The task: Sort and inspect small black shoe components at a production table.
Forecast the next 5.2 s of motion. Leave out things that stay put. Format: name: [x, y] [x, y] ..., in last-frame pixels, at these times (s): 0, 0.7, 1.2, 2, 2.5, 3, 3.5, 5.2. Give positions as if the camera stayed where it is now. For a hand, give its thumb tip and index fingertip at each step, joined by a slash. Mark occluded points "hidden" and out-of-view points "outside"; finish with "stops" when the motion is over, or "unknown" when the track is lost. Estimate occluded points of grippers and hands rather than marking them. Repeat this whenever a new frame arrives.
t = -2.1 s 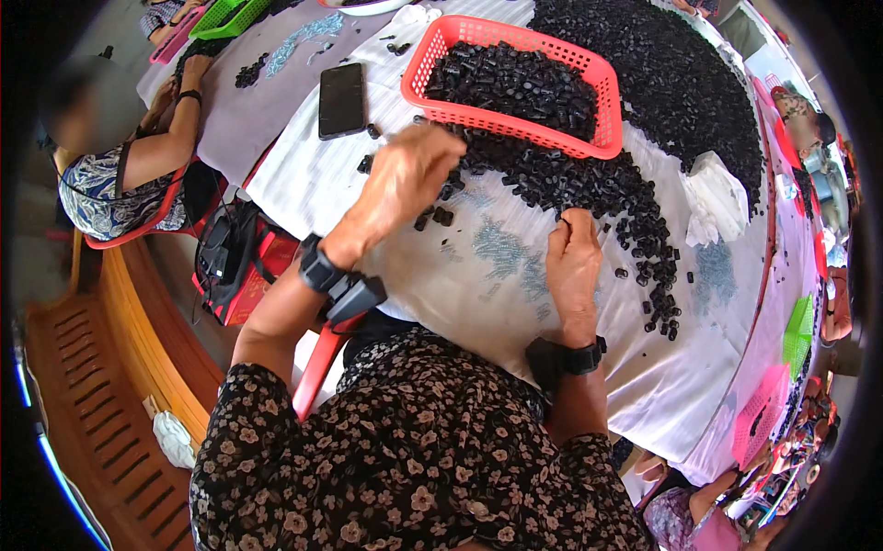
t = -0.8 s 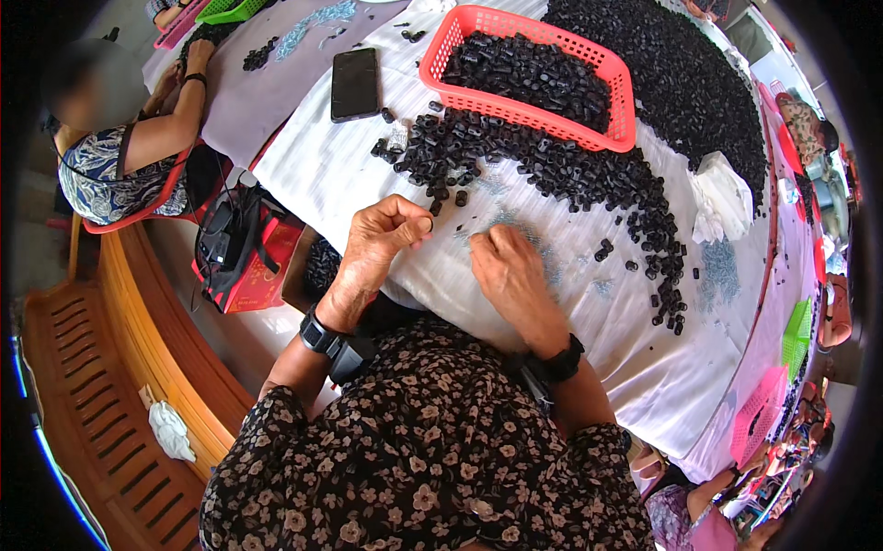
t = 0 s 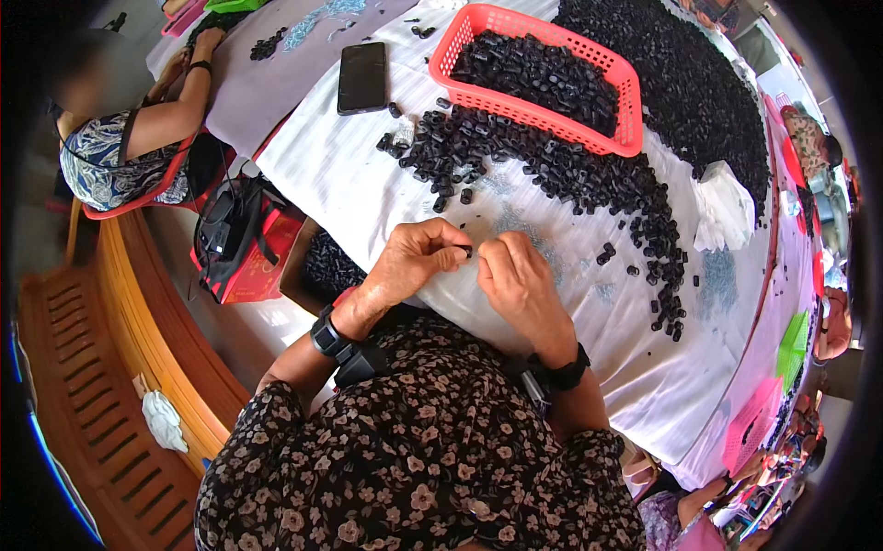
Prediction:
small black plastic shell: [465, 251] [477, 249] [480, 250] [488, 253] hidden hidden hidden hidden
left hand: [466, 257]/[471, 247] [472, 252]/[479, 244] [479, 254]/[484, 248] [483, 257]/[482, 256] [491, 255]/[491, 260] [494, 248]/[493, 255] [493, 250]/[492, 258] [439, 207]/[435, 195]
right hand: [492, 259]/[493, 258] [502, 247]/[499, 237] [496, 250]/[497, 245] [487, 266]/[494, 231] [487, 265]/[497, 231] [492, 259]/[499, 239] [488, 258]/[501, 236] [535, 253]/[537, 246]

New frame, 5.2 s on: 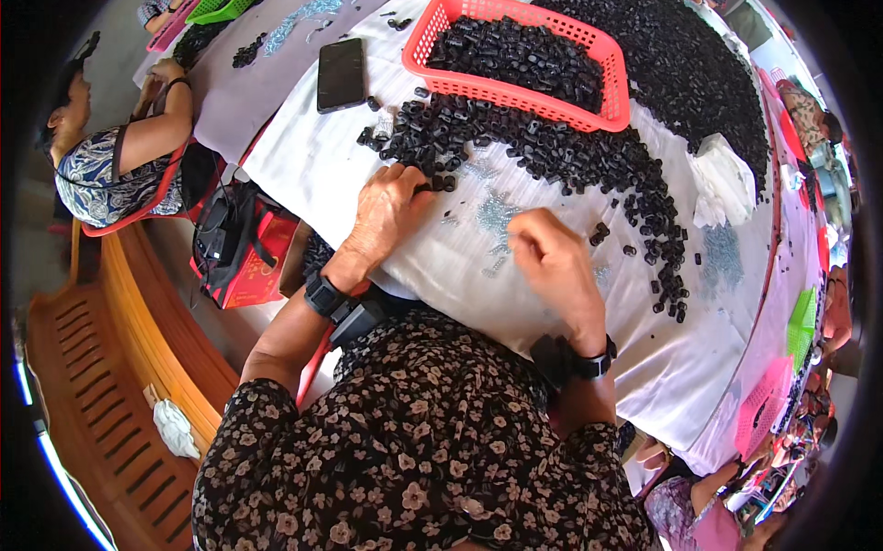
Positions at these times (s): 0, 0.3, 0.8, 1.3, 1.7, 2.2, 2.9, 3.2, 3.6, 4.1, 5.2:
small black plastic shell: [419, 189] [421, 188] [464, 214] [472, 230] [459, 225] [480, 251] [482, 257] [487, 267] [485, 260] [491, 252] [484, 235]
tiny metal spring: hidden hidden [504, 242] [494, 234] [479, 237] [486, 246] hidden hidden hidden hidden hidden
small black plastic insert: hidden hidden hidden hidden hidden hidden hidden hidden hidden [611, 209] [501, 233]
left hand: [426, 197]/[420, 185] [428, 194]/[422, 183] [455, 214]/[471, 210] [470, 241]/[475, 227] [466, 235]/[463, 222] [479, 260]/[478, 248] [481, 264]/[482, 255] [480, 272]/[486, 261] [484, 274]/[490, 258] [489, 261]/[491, 253] [482, 241]/[488, 236]
right hand: [524, 237]/[525, 230] [495, 278]/[501, 271] [511, 247]/[516, 241] [503, 234]/[503, 223] [491, 237]/[491, 232] [494, 243]/[493, 241] [492, 256]/[504, 255] [492, 272]/[508, 275] [492, 269]/[506, 277] [609, 208]/[618, 203] [507, 233]/[501, 224]

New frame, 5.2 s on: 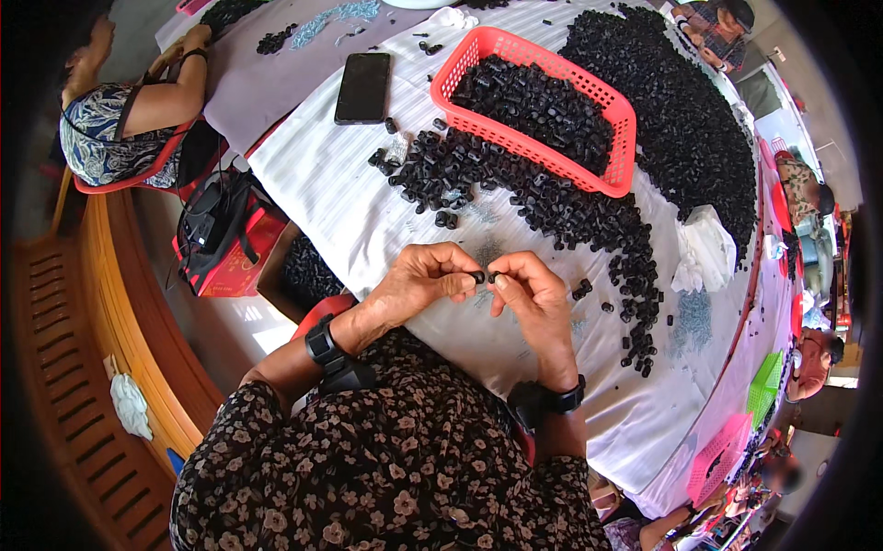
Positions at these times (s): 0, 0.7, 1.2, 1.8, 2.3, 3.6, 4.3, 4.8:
tiny metal spring: hidden hidden hidden hidden hidden [489, 268] [507, 262] [504, 261]
left hand: [475, 283]/[481, 278] [476, 282]/[473, 283] [476, 283]/[473, 288] [520, 105]/[510, 90] [451, 259]/[456, 247] [481, 268]/[483, 254] [462, 259]/[463, 244] [443, 229]/[447, 214]
right hand: [498, 277]/[494, 268] [479, 290]/[487, 259] [467, 290]/[481, 261] [490, 273]/[508, 248] [512, 261]/[511, 253] [495, 270]/[492, 269] [508, 265]/[514, 259] [508, 263]/[507, 264]

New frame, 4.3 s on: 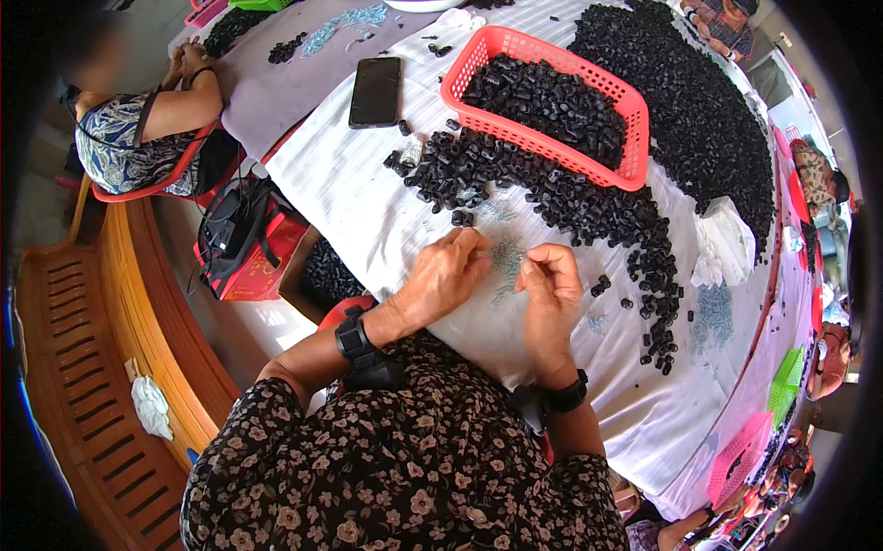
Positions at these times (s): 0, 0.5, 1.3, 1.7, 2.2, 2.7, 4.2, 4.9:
small black plastic shell: [458, 218] [468, 231] [485, 254] [495, 266] [489, 277] [490, 280] [486, 293] [484, 295]
tiny metal spring: [523, 259] [520, 258] [509, 268] [506, 268] [498, 274] [502, 276] hidden hidden
left hand: [478, 257]/[480, 242] [460, 228]/[463, 213] [471, 247]/[486, 249] [489, 276]/[494, 263] [484, 285]/[483, 270] [484, 290]/[481, 276] [478, 297]/[479, 297] [475, 291]/[480, 292]
right hand: [524, 262]/[530, 256] [524, 260]/[523, 260] [518, 270]/[522, 263] [511, 274]/[515, 268] [505, 274]/[508, 272] [512, 275]/[512, 268] [489, 299]/[494, 298] [494, 292]/[500, 294]

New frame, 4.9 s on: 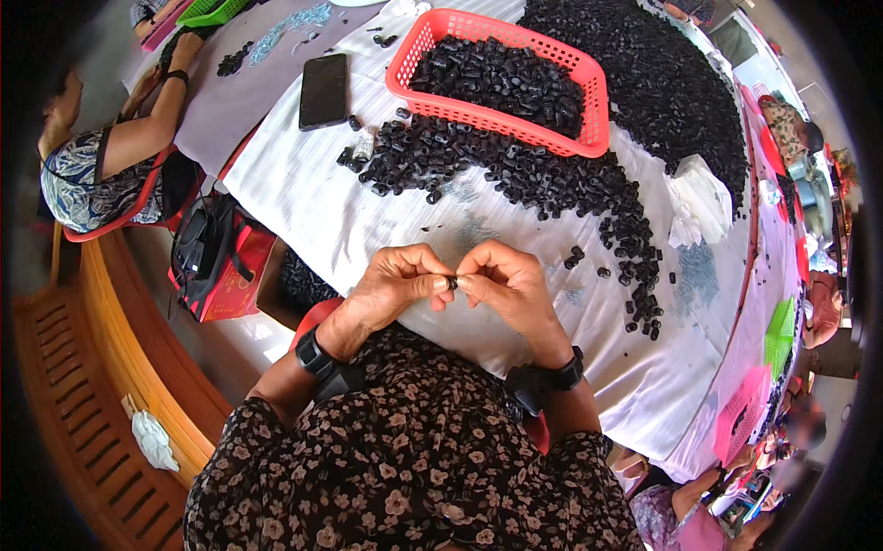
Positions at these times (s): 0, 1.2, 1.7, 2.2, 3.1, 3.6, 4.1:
small black plastic shell: [451, 281] [457, 277] [452, 277] [451, 259] [466, 265] hidden hidden
small black plastic insert: hidden hidden hidden [567, 224] [474, 265] hidden hidden
left hand: [442, 278]/[447, 279] [452, 274]/[455, 271] [441, 275]/[447, 271] [442, 260]/[449, 259] [459, 266]/[464, 264] [457, 264]/[450, 267] [458, 257]/[451, 265]
right hand: [461, 277]/[468, 279] [461, 266]/[470, 277] [613, 248]/[617, 246] [570, 232]/[570, 222] [483, 263]/[480, 255] [456, 275]/[463, 237] [458, 272]/[458, 244]

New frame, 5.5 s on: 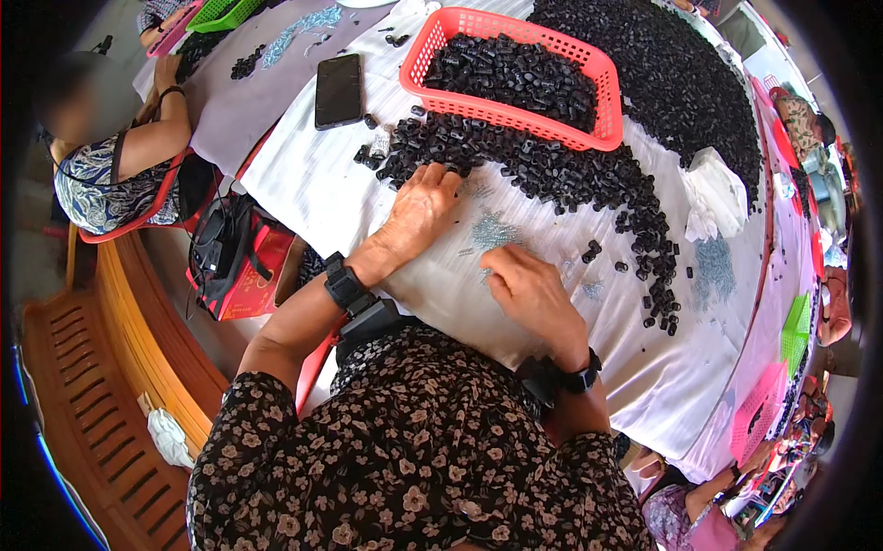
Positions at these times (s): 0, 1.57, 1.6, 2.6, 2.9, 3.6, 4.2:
small black plastic shell: hidden [476, 251] [477, 253] [478, 270] [484, 269] [486, 276] [489, 278]
left hand: [451, 200]/[454, 187] [465, 250]/[470, 246] [467, 251]/[472, 248] [475, 273]/[474, 272] [478, 270]/[478, 271] [484, 280]/[487, 275] [478, 277]/[490, 273]
right hand: [499, 273]/[497, 265] [498, 254]/[498, 247] [496, 256]/[496, 250] [489, 266]/[491, 266] [493, 265]/[497, 266] [489, 273]/[498, 293] [560, 211]/[569, 213]

